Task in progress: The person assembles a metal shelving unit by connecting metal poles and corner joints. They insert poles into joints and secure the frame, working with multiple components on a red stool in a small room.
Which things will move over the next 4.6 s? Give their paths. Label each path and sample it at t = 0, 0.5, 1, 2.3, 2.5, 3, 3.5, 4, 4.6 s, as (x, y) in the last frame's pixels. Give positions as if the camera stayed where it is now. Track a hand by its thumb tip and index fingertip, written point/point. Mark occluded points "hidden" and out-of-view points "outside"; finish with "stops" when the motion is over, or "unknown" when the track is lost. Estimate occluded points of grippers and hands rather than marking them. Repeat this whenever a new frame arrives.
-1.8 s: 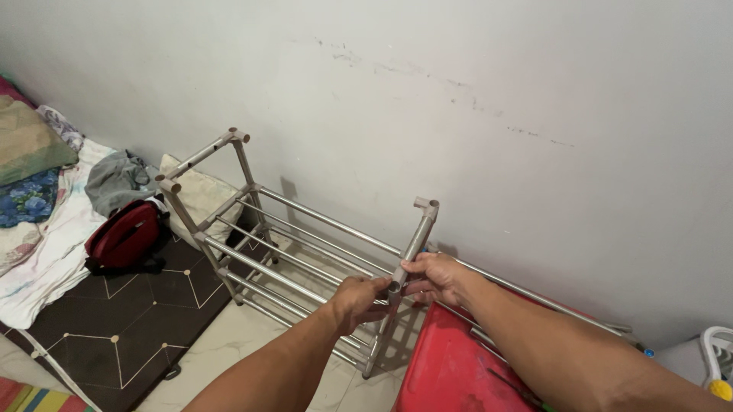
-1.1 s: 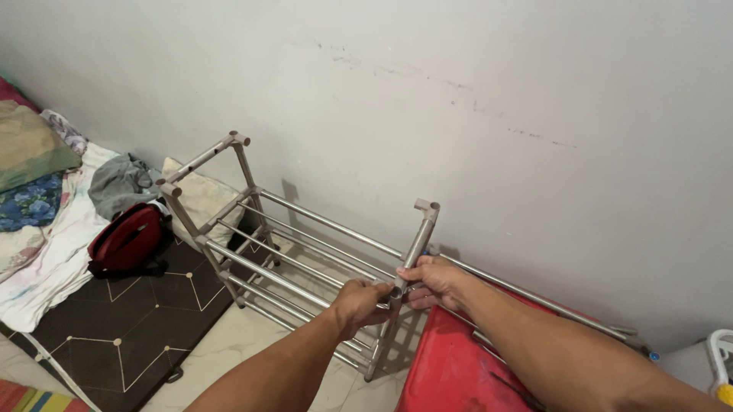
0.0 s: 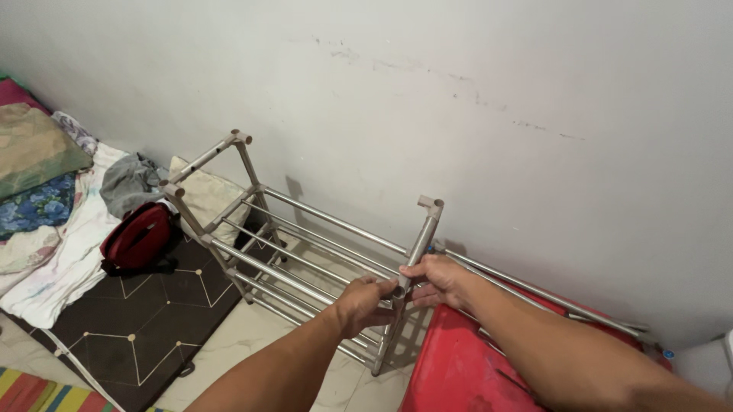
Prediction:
metal shelving rack frame: (313, 264) (314, 264) (298, 247) (266, 232) (271, 220) (267, 209) (266, 189) stops
left hand: (391, 279)/(392, 287) (395, 279)/(392, 287) (391, 294)/(384, 288) (223, 180)/(222, 188) (220, 166)/(221, 176) (217, 145)/(225, 166) (200, 135)/(196, 141) (185, 140)/(188, 151) (186, 139)/(195, 152)
right hand: (402, 266)/(405, 270) (404, 261)/(406, 264) (394, 244)/(392, 252) (337, 150)/(339, 153) (332, 141)/(340, 137) (317, 124)/(319, 123) (298, 109)/(299, 116) (284, 104)/(287, 106) (275, 73)/(273, 98)

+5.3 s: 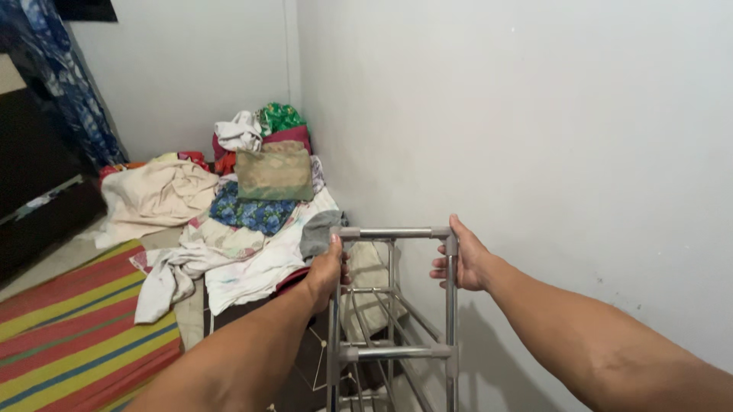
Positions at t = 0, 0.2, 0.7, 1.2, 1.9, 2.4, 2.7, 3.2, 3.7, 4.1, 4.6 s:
left hand: (336, 236)/(350, 259) (332, 235)/(349, 260) (325, 221)/(348, 261) (329, 224)/(343, 268) (336, 231)/(343, 265) (323, 226)/(351, 271) (327, 226)/(341, 272) (330, 231)/(339, 274) (326, 232)/(340, 275) (328, 234)/(339, 277) (347, 242)/(369, 265)
right hand: (454, 216)/(440, 249) (450, 218)/(442, 251) (449, 223)/(442, 253) (460, 222)/(447, 261) (453, 233)/(452, 262) (461, 224)/(449, 261) (460, 228)/(449, 269) (456, 235)/(451, 267) (457, 229)/(450, 269) (459, 231)/(445, 271) (473, 245)/(463, 275)

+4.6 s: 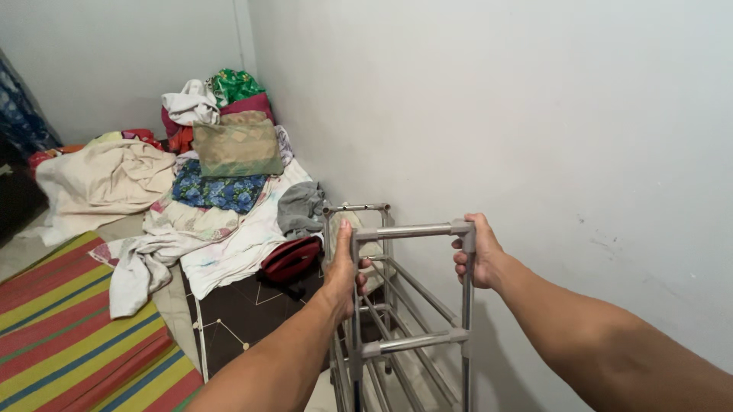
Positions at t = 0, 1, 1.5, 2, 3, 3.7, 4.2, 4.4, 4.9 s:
left hand: (343, 224)/(365, 245) (336, 220)/(352, 259) (333, 213)/(350, 233) (337, 210)/(349, 231) (336, 211)/(352, 236) (336, 216)/(351, 238) (333, 216)/(357, 260) (324, 213)/(355, 248) (327, 214)/(352, 262)
right hand: (466, 215)/(458, 245) (461, 204)/(449, 245) (459, 202)/(441, 245) (456, 207)/(443, 242) (460, 205)/(444, 247) (455, 211)/(447, 245) (459, 209)/(442, 249) (465, 206)/(452, 250) (460, 210)/(448, 245)

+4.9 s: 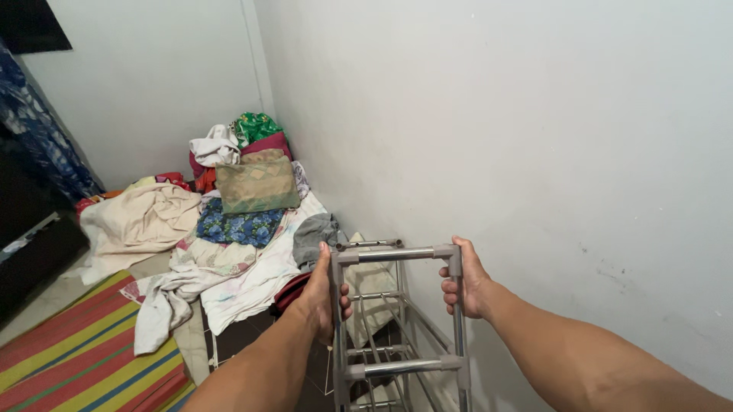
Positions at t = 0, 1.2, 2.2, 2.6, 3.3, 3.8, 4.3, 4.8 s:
left hand: (319, 242)/(344, 290) (333, 246)/(351, 268) (328, 246)/(352, 278) (328, 249)/(351, 281) (331, 250)/(347, 281) (326, 245)/(359, 288) (332, 252)/(355, 282) (334, 251)/(355, 274)
right hand: (456, 236)/(445, 272) (459, 232)/(440, 281) (454, 246)/(435, 274) (455, 244)/(442, 271) (459, 239)/(439, 274) (457, 244)/(438, 270) (458, 247)/(443, 272) (474, 280)/(473, 291)

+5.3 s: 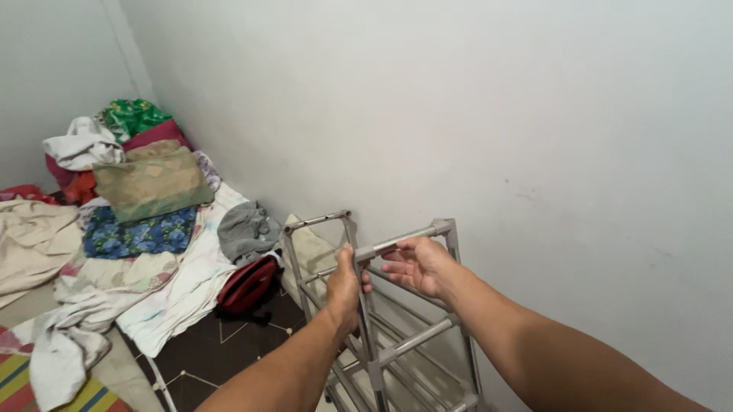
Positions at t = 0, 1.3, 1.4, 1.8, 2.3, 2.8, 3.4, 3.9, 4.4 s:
metal shelving rack frame: (380, 320) (380, 376) (377, 372) (362, 371) (379, 368) (395, 386) (361, 334) stops
left hand: (347, 248)/(368, 265) outside outside outside outside/(416, 398) outside/(424, 398) outside outside outside
right hand: (401, 243)/(389, 250) (444, 371)/(447, 366) (451, 377)/(455, 370) (482, 393)/(484, 384) (533, 397)/(529, 394) outside/(548, 407) outside/(556, 402) outside outside

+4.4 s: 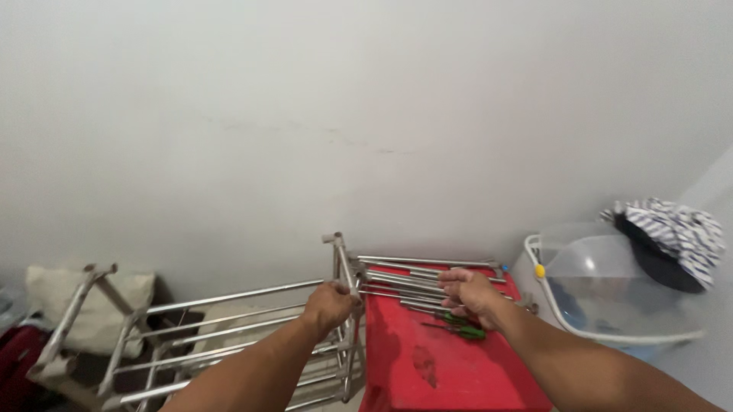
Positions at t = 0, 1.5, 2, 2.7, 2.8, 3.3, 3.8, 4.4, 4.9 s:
left hand: (354, 297)/(351, 295) (456, 263)/(443, 277) (422, 255)/(421, 270) (420, 253)/(416, 267) (421, 250)/(417, 270) (411, 253)/(407, 269) (403, 270)/(397, 276) (399, 277)/(395, 277) (402, 281)/(392, 274)
right hand: (446, 288)/(440, 280) (524, 247)/(511, 241) (502, 242)/(492, 238) (490, 238)/(481, 235) (488, 238)/(479, 234) (479, 236)/(471, 232) (468, 261)/(462, 257) (454, 268)/(451, 268) (453, 269)/(454, 266)

